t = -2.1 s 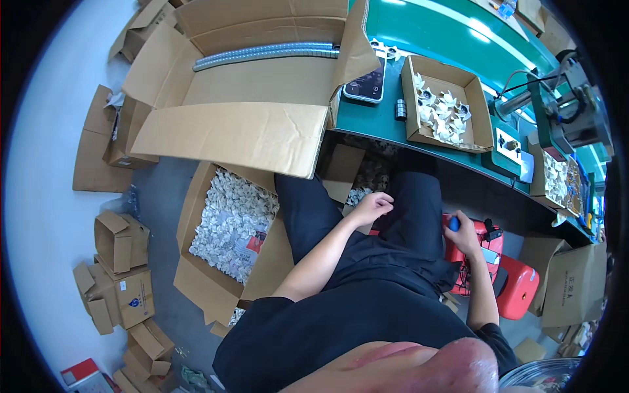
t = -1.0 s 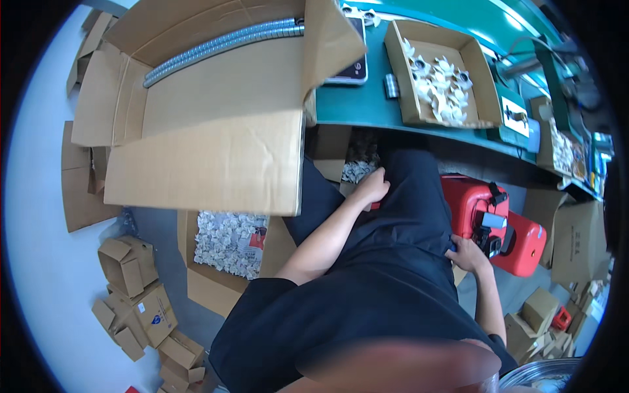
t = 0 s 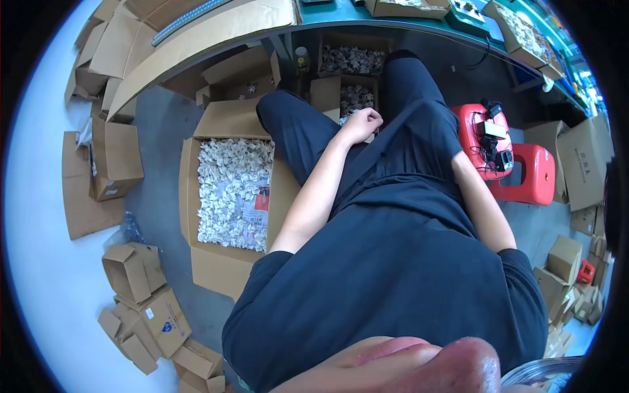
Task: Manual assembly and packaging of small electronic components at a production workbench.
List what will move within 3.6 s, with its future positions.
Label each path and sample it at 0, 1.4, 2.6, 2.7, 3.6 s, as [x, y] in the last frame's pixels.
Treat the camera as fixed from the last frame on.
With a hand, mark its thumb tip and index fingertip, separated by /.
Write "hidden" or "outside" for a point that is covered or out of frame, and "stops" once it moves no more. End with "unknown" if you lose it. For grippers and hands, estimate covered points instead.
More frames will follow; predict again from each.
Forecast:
blue earbud case: hidden [407, 54] outside outside outside
left hand: [383, 122]/[381, 120] [387, 61]/[408, 67] outside outside outside
right hand: [419, 149]/[412, 140] [411, 66]/[399, 45] [400, 94]/[397, 87] [401, 99]/[399, 93] [394, 118]/[390, 111]

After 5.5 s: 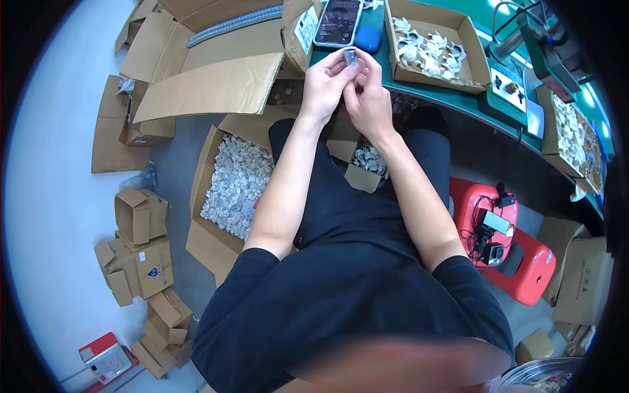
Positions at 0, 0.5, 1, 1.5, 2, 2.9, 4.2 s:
short stack of metal rings: [351, 58] [366, 122] [368, 161] [351, 163] [362, 167] [365, 166] [368, 165]
metal ring: hidden hidden [479, 108] [513, 84] [510, 87] [510, 87] hidden
left hand: [359, 65]/[357, 51] [361, 119]/[374, 119] [366, 155]/[378, 163] [352, 155]/[360, 161] [363, 161]/[369, 167] [367, 161]/[372, 166] [369, 158]/[375, 162]
right hand: [350, 79]/[363, 54] [373, 123]/[366, 111] [473, 116]/[475, 105] [505, 82]/[512, 86] [552, 111]/[561, 115] [529, 90]/[522, 86] [528, 92]/[523, 83]

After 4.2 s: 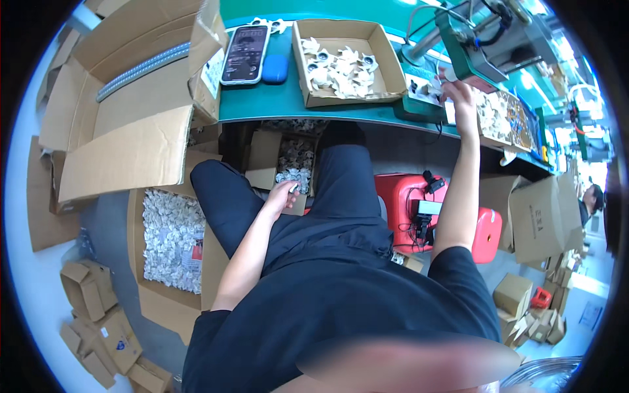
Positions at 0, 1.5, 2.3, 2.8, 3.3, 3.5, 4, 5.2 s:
short stack of metal rings: [293, 189] [310, 196] [296, 193] [300, 189] [290, 187] [292, 187] [297, 187] [300, 180]
white plastic fan impeller: hidden hidden hidden hidden hidden hidden [493, 102] [435, 86]
left hand: [292, 182]/[299, 185] [303, 187]/[317, 179] [295, 184]/[302, 184] [302, 181]/[306, 182] [291, 179]/[295, 181] [293, 180]/[297, 181] [296, 181]/[298, 183] [301, 176]/[303, 178]
right hand: [445, 83]/[438, 76] [312, 197]/[308, 185] [424, 84]/[430, 79] [420, 83]/[427, 83] [467, 103]/[473, 95] [465, 105]/[470, 98] [487, 100]/[492, 97] [430, 89]/[432, 82]

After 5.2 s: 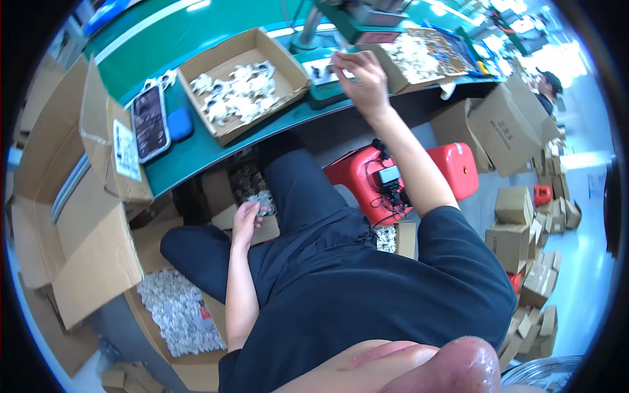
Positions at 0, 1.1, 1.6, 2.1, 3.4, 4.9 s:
left hand: [257, 205]/[261, 204] [258, 204]/[262, 205] [259, 206]/[262, 206] [257, 205]/[261, 206] [263, 206]/[265, 206] [257, 199]/[260, 192]
right hand: [336, 67]/[335, 59] [341, 62]/[336, 53] [352, 59]/[346, 48] [364, 40]/[354, 39] [347, 49]/[345, 53] [272, 209]/[260, 196]

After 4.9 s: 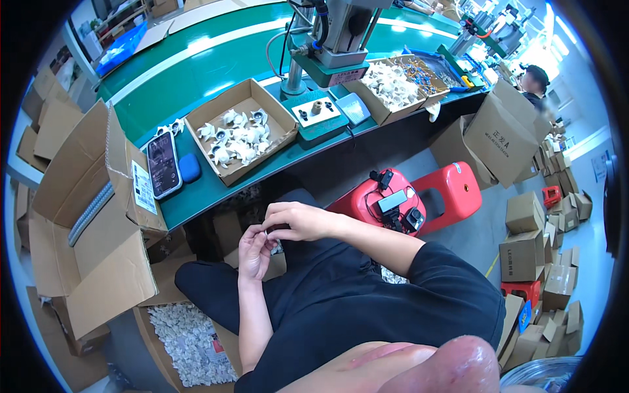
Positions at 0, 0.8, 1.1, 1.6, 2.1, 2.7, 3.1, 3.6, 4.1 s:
short stack of metal rings: [266, 234] [266, 246] [272, 243] [275, 242] [274, 243] [277, 244] [277, 245] [279, 244] hidden
white plastic fan impeller: hidden hidden hidden hidden [395, 86] [387, 84] [332, 101] [324, 102] [325, 104]
left hand: [261, 233]/[264, 227] [262, 240]/[264, 240] [268, 237]/[270, 237] [271, 235]/[273, 236] [270, 238]/[272, 236] [276, 238]/[277, 238] stops
right hand: [274, 241]/[262, 230] [315, 104]/[320, 98] [323, 100]/[330, 93] [384, 87]/[388, 81] [392, 89]/[396, 81] [381, 84]/[383, 81] [331, 95]/[326, 94] [324, 93]/[321, 95] [325, 90]/[320, 92]

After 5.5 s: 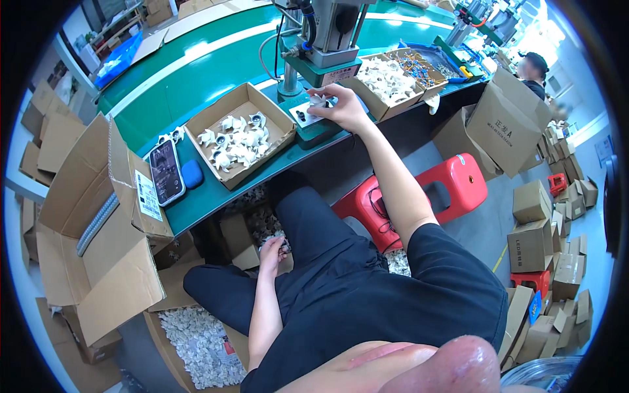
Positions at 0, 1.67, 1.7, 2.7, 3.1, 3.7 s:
right hand: [310, 113]/[309, 92] [317, 110]/[325, 101] [317, 109]/[324, 101] [311, 110]/[314, 100] [365, 78]/[356, 68] [384, 88]/[373, 78]

